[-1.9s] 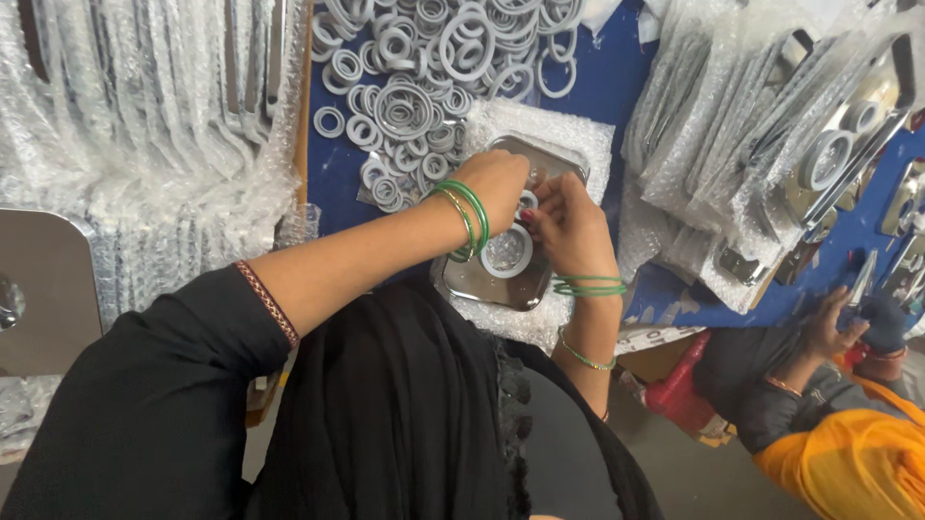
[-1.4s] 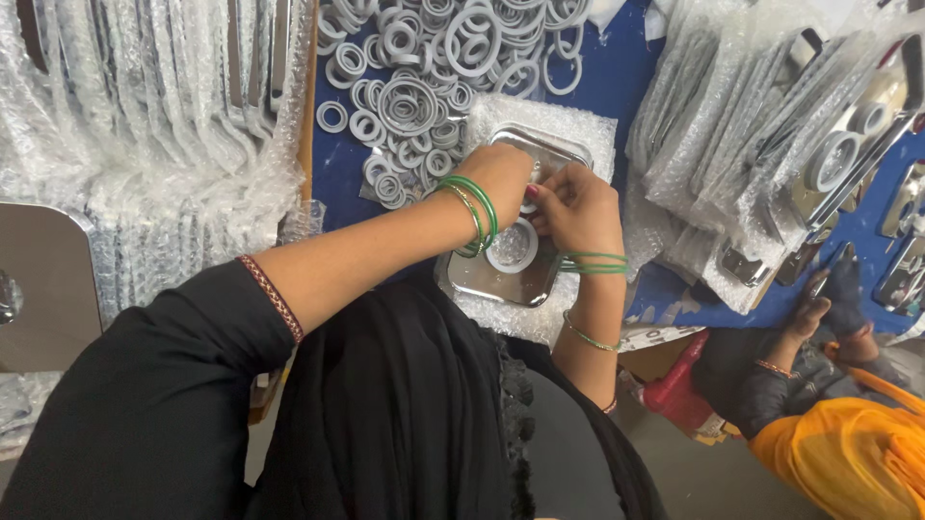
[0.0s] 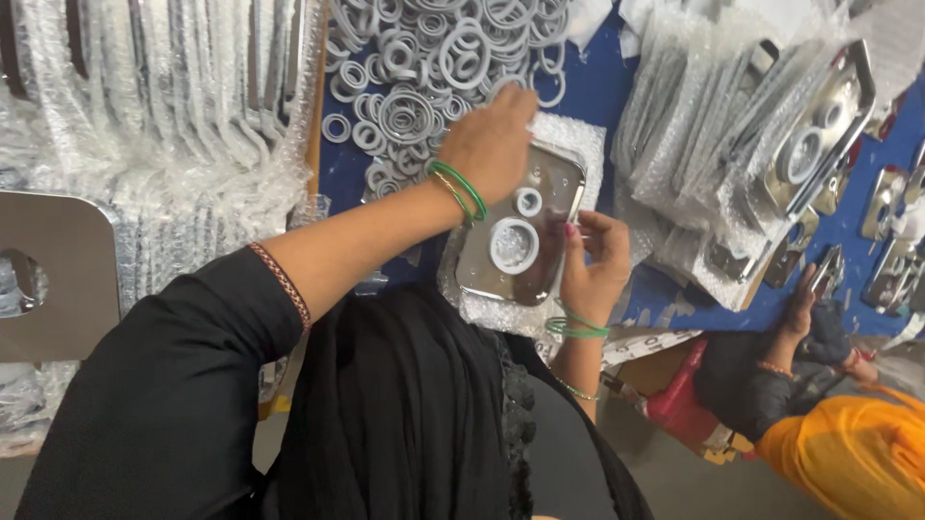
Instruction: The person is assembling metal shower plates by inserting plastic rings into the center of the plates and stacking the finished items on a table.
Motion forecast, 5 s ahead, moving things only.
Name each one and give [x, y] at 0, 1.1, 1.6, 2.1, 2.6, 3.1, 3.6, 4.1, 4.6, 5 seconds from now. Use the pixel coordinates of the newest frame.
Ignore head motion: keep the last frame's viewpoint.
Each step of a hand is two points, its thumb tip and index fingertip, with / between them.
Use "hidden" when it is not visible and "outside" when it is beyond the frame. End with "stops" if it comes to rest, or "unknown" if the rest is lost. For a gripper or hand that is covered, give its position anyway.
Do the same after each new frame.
shiny metal plate with bubble wrap: [520, 224] [769, 333] [747, 253] stops
large grey plastic ring: hidden hidden hidden hidden [488, 42] [548, 89] [522, 241] [514, 240] stops
left hand: [523, 139]/[521, 120] [580, 178]/[587, 152] [564, 168]/[553, 164] [533, 164]/[523, 161] [500, 218]/[508, 215] [504, 199]/[510, 194] [518, 216]/[512, 207] [512, 214]/[513, 207] [508, 213]/[510, 206] [499, 217]/[499, 216]
right hand: [566, 227]/[580, 216] [816, 340]/[845, 321] [776, 242]/[811, 228] [745, 177]/[768, 148] [476, 38]/[481, 18] [576, 101]/[585, 98] [544, 235]/[547, 229] [537, 227]/[540, 221] stops

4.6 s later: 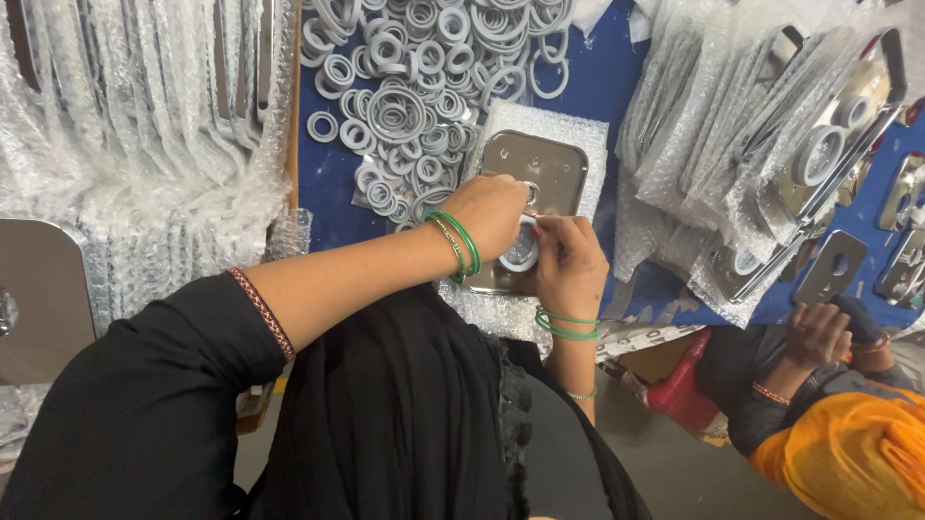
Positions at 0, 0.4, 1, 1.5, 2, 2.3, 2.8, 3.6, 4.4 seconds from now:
small grey plastic ring: hidden hidden hidden hidden hidden hidden hidden [496, 56] [527, 199]
left hand: [512, 213]/[515, 206] [503, 217]/[503, 215] [503, 211]/[510, 208] [498, 221]/[509, 206] [490, 229]/[502, 200] [495, 227]/[507, 202] [504, 235]/[512, 201] [502, 224]/[515, 205] [524, 189]/[524, 177]
right hand: [542, 228]/[542, 221] [541, 233]/[539, 222] [534, 224]/[543, 222] [538, 253]/[547, 235] [519, 263]/[547, 248] [514, 265]/[543, 248] [508, 268]/[535, 215] [504, 57]/[515, 43] [539, 194]/[545, 185]

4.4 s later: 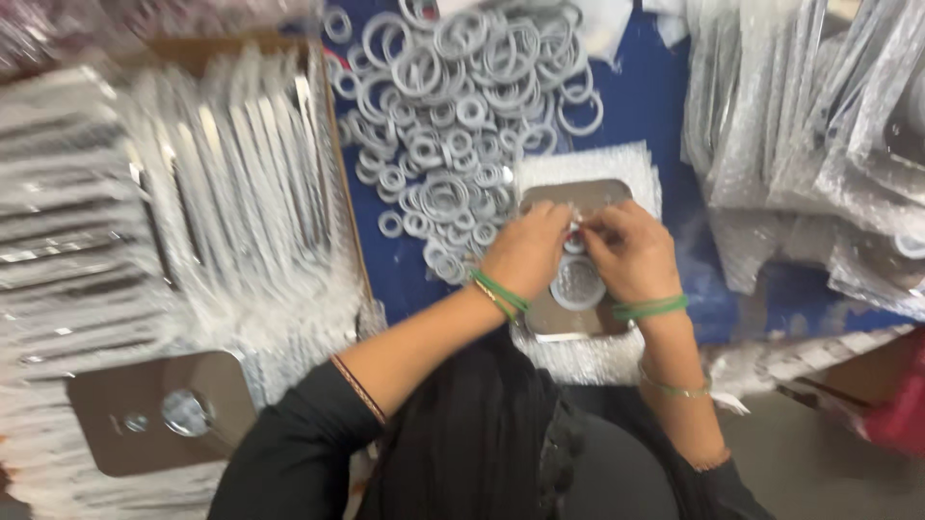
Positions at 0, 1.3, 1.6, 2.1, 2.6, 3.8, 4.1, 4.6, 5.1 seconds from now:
shiny metal plate with bubble wrap: [577, 257] [577, 257] [577, 257] [577, 257] [577, 257] [596, 279] [669, 285] [879, 215] [831, 259]
large grey plastic ring: [577, 283] [577, 283] [577, 283] [577, 283] [577, 283] [586, 303] [628, 310] [858, 233] [866, 259]
small grey plastic ring: [574, 238] [575, 241] [576, 247] [575, 250] [578, 248] [582, 257] [643, 281] [883, 196] hidden
left hand: [568, 230]/[564, 219] [558, 242]/[553, 228] [566, 265]/[568, 237] [561, 259]/[570, 232] [558, 257]/[571, 233] [573, 219]/[549, 153] [560, 222]/[574, 189] [583, 245]/[576, 226] [578, 280]/[571, 254]
right hand: [586, 230]/[589, 220] [589, 256]/[584, 233] [595, 256]/[598, 239] [587, 258]/[599, 250] [586, 252]/[590, 237] [622, 267]/[630, 227] [697, 294]/[717, 271] [914, 205]/outside [751, 173]/[772, 149]

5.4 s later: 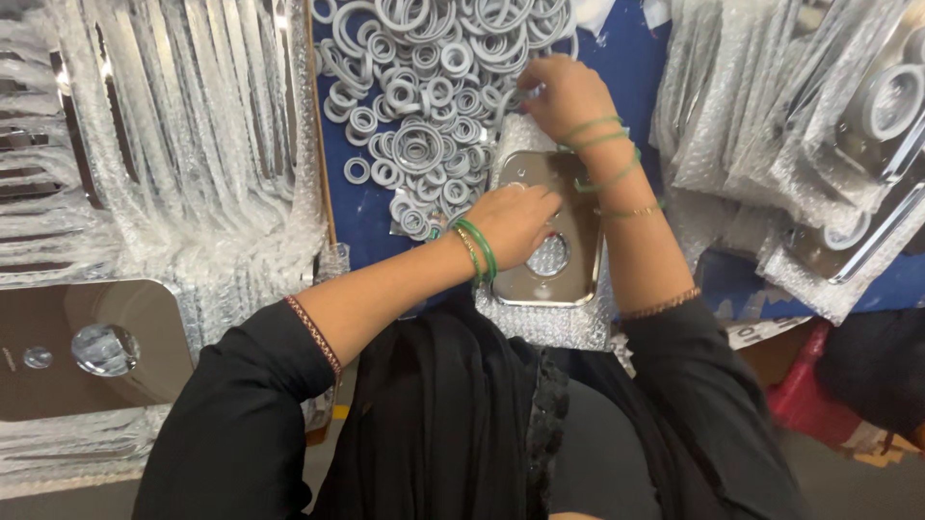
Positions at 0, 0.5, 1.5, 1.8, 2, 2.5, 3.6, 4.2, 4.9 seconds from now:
large grey plastic ring: [519, 108] [566, 95] [553, 249] stops
small grey plastic ring: hidden hidden hidden hidden hidden hidden hidden [551, 96] [552, 205]
left hand: [550, 232]/[547, 212] [539, 204]/[536, 193] [543, 233]/[539, 222] [538, 235]/[538, 222] [536, 249]/[534, 224] [522, 235]/[536, 211] [526, 224]/[529, 219] [533, 199]/[534, 188] [545, 201]/[538, 192]
right hand: [523, 92]/[522, 78] [589, 93]/[602, 85] [569, 233]/[578, 232] [568, 255]/[570, 237] [570, 260]/[579, 239] [565, 260]/[576, 233] [558, 203]/[567, 189] [559, 127]/[568, 107] [558, 202]/[566, 196]

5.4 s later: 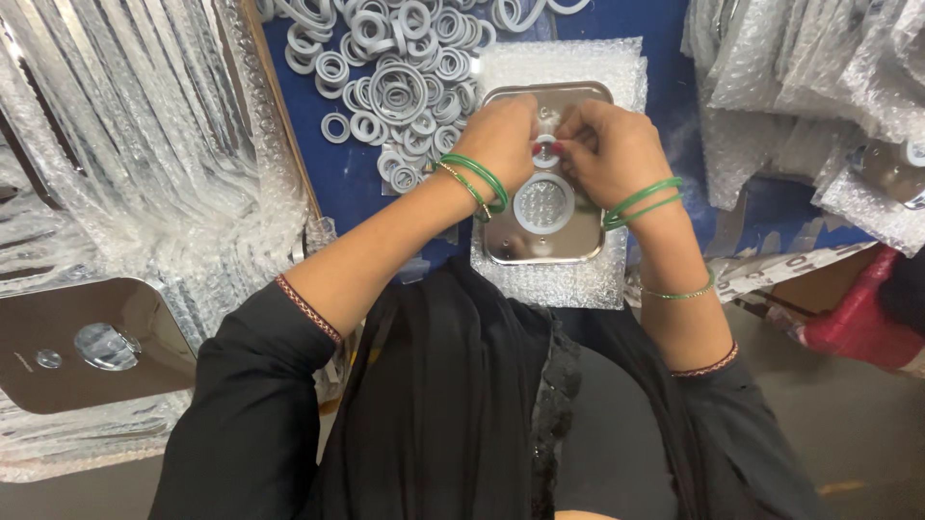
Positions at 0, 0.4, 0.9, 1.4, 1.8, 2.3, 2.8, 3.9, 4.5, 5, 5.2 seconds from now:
shiny metal plate with bubble wrap: [545, 173] [545, 173] [545, 173] [545, 173] [545, 173] [545, 173] [578, 174] [558, 184] outside outside outside
large grey plastic ring: [543, 204] [543, 204] [543, 204] [543, 204] [543, 204] [543, 204] [577, 202] [549, 210] [777, 160] outside outside
small grey plastic ring: [545, 150] [546, 148] [548, 150] [552, 145] [547, 143] [558, 144] [580, 149] [561, 156] [810, 107] outside outside
left hand: [531, 140]/[527, 129] [530, 145]/[522, 137] [531, 150]/[524, 135] [533, 142]/[528, 129] [526, 142]/[527, 122] [532, 82]/[498, 28] [506, 75]/[503, 47] [529, 79]/[520, 89] [563, 85]/[594, 110] [579, 173]/[555, 167] [567, 201]/[559, 174]
right hand: [562, 145]/[567, 139] [560, 143]/[570, 135] [558, 150]/[573, 132] [557, 158]/[576, 127] [549, 153]/[565, 127] [622, 164]/[649, 129] [617, 185]/[645, 154] [587, 191]/[602, 146] outside outside outside

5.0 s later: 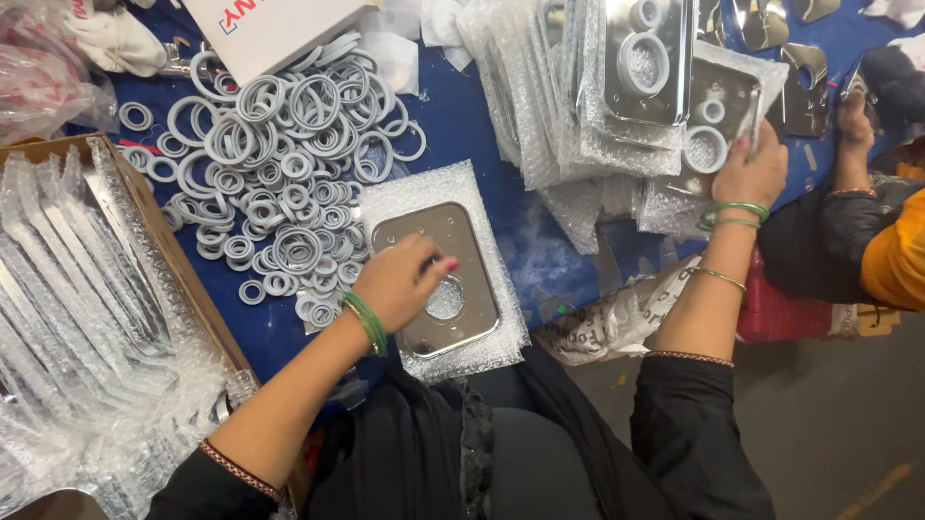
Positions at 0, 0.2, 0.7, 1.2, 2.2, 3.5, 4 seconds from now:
shiny metal plate with bubble wrap: [710, 130] [693, 164] stops
small grey plastic ring: [713, 111] [710, 134] [710, 134] [710, 134] hidden hidden hidden
large grey plastic ring: hidden hidden [396, 152] [405, 154] [449, 296] [456, 295] [457, 294]
left hand: [448, 266]/[433, 266] [449, 289]/[437, 270] [453, 296]/[442, 277] [452, 279]/[443, 264] [441, 282]/[429, 273] [442, 309]/[430, 275] [439, 303]/[432, 273]
right hand: [743, 145]/[759, 125] [753, 150]/[786, 127] [447, 181]/[434, 157] [410, 141]/[411, 128] [462, 275]/[463, 270] [476, 295]/[487, 287] [474, 303]/[489, 292]

